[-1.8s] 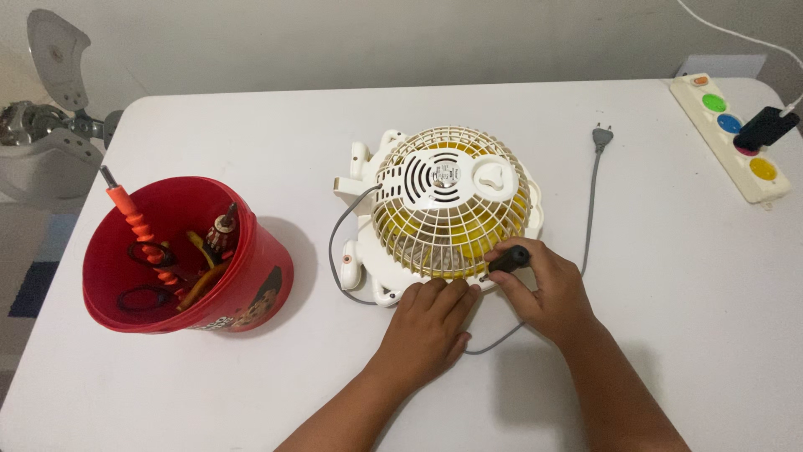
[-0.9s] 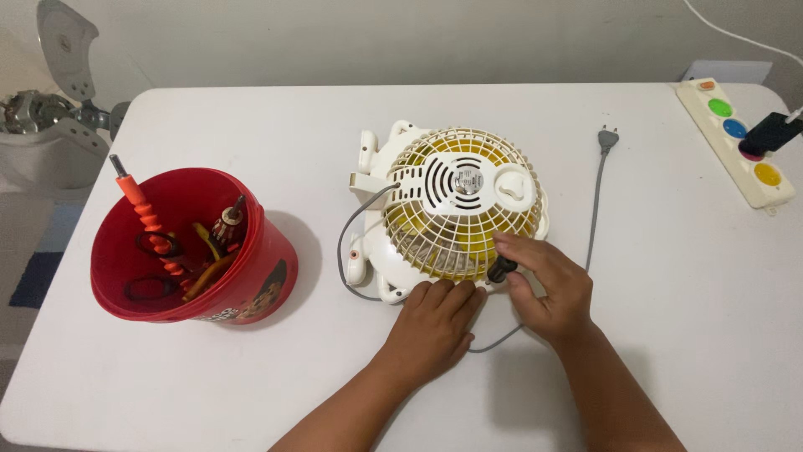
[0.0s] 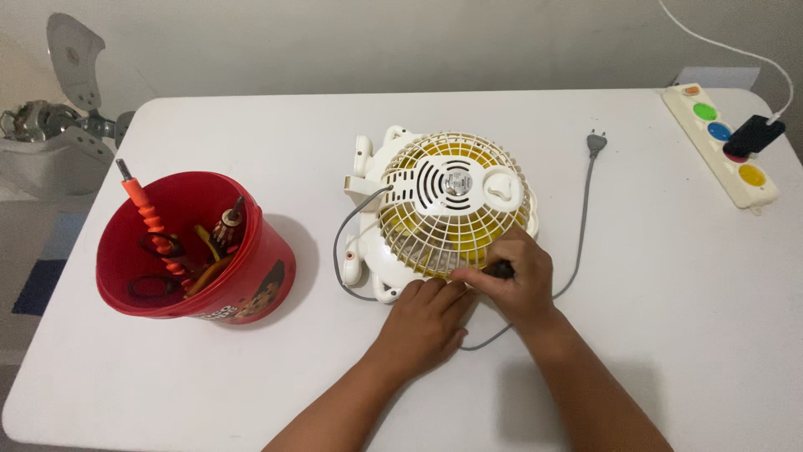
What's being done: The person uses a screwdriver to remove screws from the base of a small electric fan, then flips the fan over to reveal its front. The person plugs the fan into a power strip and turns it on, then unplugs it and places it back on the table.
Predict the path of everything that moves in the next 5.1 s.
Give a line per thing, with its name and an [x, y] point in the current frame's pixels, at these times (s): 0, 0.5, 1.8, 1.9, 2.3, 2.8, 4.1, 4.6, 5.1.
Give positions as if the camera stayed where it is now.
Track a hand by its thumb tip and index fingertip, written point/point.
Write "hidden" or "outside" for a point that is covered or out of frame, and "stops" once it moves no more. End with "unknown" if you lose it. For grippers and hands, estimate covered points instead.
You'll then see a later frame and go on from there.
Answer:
black-handled screwdriver: [497, 270] [490, 262] [490, 266] [486, 269] [484, 266] [480, 269] [490, 274] stops
left hand: [459, 338]/[473, 293] [465, 298]/[453, 250] [484, 290]/[486, 251] [486, 284]/[477, 257] [482, 282]/[485, 254] [487, 288]/[485, 247] [477, 292]/[483, 265] [471, 292]/[481, 257] [479, 286]/[475, 267]
right hand: [453, 277]/[494, 255] [483, 271]/[473, 248] [472, 274]/[488, 257] [463, 280]/[493, 264] [477, 281]/[487, 238] [474, 280]/[485, 260] [458, 281]/[492, 263] [469, 285]/[474, 260] [453, 283]/[489, 260]

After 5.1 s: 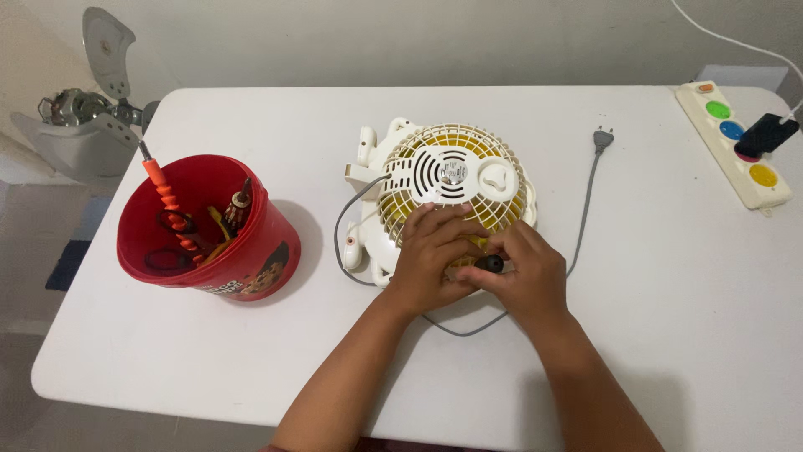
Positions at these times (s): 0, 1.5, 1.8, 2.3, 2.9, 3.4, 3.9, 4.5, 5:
black-handled screwdriver: [489, 265] [465, 262] [471, 262] [480, 263] [481, 266] [477, 241] [473, 211] [452, 256] [432, 267]
left hand: [482, 277]/[479, 259] [452, 253]/[466, 231] [435, 240]/[427, 185] [434, 237]/[427, 186] [435, 235]/[429, 188] [425, 223]/[417, 178] [384, 292]/[382, 277] [383, 297]/[387, 288] [386, 297]/[388, 286]
right hand: [456, 274]/[493, 252] [500, 284]/[469, 253] [506, 263]/[495, 253] [501, 258]/[495, 252] [487, 265]/[510, 264] [485, 254]/[507, 246] [460, 230]/[483, 216] [454, 260]/[459, 243] [428, 275]/[437, 254]

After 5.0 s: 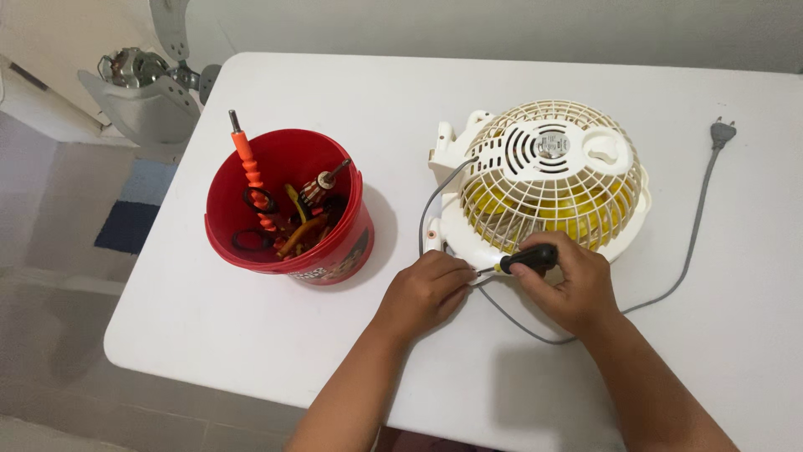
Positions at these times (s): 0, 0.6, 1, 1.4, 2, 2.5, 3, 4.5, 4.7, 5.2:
black-handled screwdriver: [521, 261] [516, 266] [499, 261] [485, 263] [488, 269] [473, 269] [474, 268] [479, 261] stops
left hand: [466, 288]/[471, 277] [469, 290]/[475, 278] [468, 291]/[476, 279] [470, 292]/[472, 281] [469, 297]/[473, 282] [490, 297]/[480, 261] [472, 276]/[473, 255] [478, 280]/[478, 258] [474, 275]/[479, 256] [472, 271]/[471, 251]
right hand: [516, 269]/[528, 247] [509, 273]/[521, 252] [483, 276]/[510, 234] [503, 264]/[487, 234] [470, 279]/[490, 252] [446, 290]/[468, 250] [476, 267]/[464, 239] [454, 277]/[487, 244] [489, 276]/[482, 240] [470, 275]/[483, 248]

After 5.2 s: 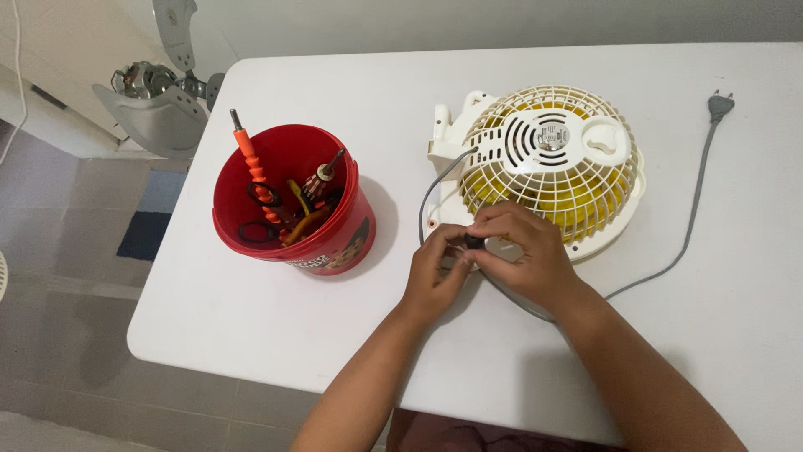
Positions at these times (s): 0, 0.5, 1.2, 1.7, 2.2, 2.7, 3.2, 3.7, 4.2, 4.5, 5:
black-handled screwdriver: [473, 242] [471, 240] [476, 245] [473, 241] [471, 244] [468, 243] [470, 245] [480, 247] [478, 254] [478, 254] [486, 251]
left hand: [471, 255]/[469, 236] [473, 260]/[477, 241] [477, 260]/[471, 243] [470, 256]/[477, 239] [471, 265]/[473, 240] [476, 265]/[475, 240] [475, 264]/[474, 241] [462, 267]/[465, 233] [440, 246]/[403, 196] [443, 252]/[421, 196] [446, 253]/[427, 200]
right hand: [467, 257]/[477, 230] [484, 250]/[465, 215] [454, 259]/[481, 233] [464, 258]/[477, 240] [479, 256]/[483, 242] [468, 259]/[477, 239] [479, 259]/[477, 243] [472, 263]/[475, 234] [482, 257]/[471, 238] [483, 265]/[479, 238] [466, 260]/[485, 236]

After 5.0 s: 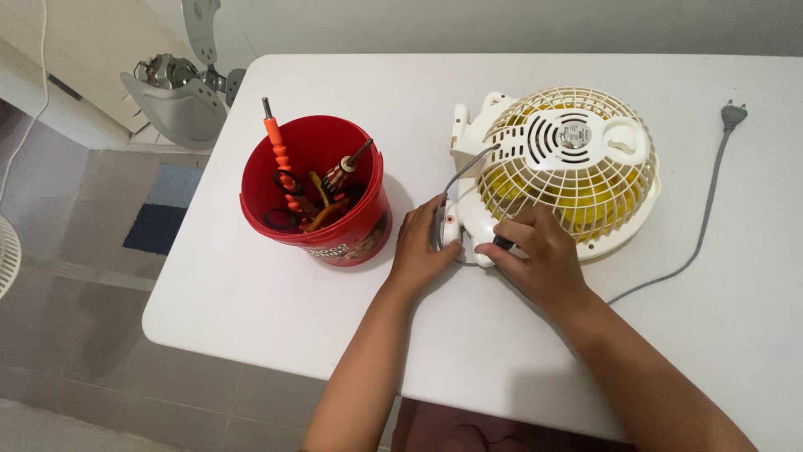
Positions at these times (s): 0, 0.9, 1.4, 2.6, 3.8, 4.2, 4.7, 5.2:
black-handled screwdriver: [502, 244] [500, 238] [489, 243] [495, 249] [485, 249] [494, 245] [492, 245] [499, 242]
left hand: [458, 247]/[442, 194] [479, 256]/[466, 225] [494, 261]/[489, 236] [474, 259]/[479, 226] [460, 231]/[446, 191] stops
right hand: [481, 252]/[502, 228] [478, 252]/[508, 224] [491, 250]/[474, 221] [497, 258]/[483, 231] [486, 264]/[460, 235] [474, 258]/[476, 232] [495, 249]/[471, 229] [483, 259]/[492, 228]

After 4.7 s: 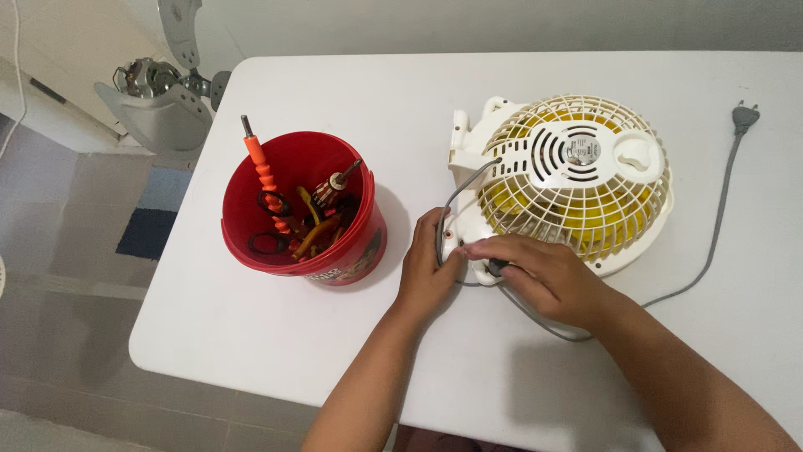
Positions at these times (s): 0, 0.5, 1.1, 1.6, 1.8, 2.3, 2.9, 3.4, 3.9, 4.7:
right hand: [499, 271]/[473, 250] [487, 280]/[495, 248] [505, 281]/[480, 250] [495, 278]/[489, 253] [492, 280]/[495, 255] [476, 282]/[494, 257] [504, 272]/[500, 253] [482, 259]/[494, 236] [510, 273]/[480, 243] [485, 269]/[500, 254]

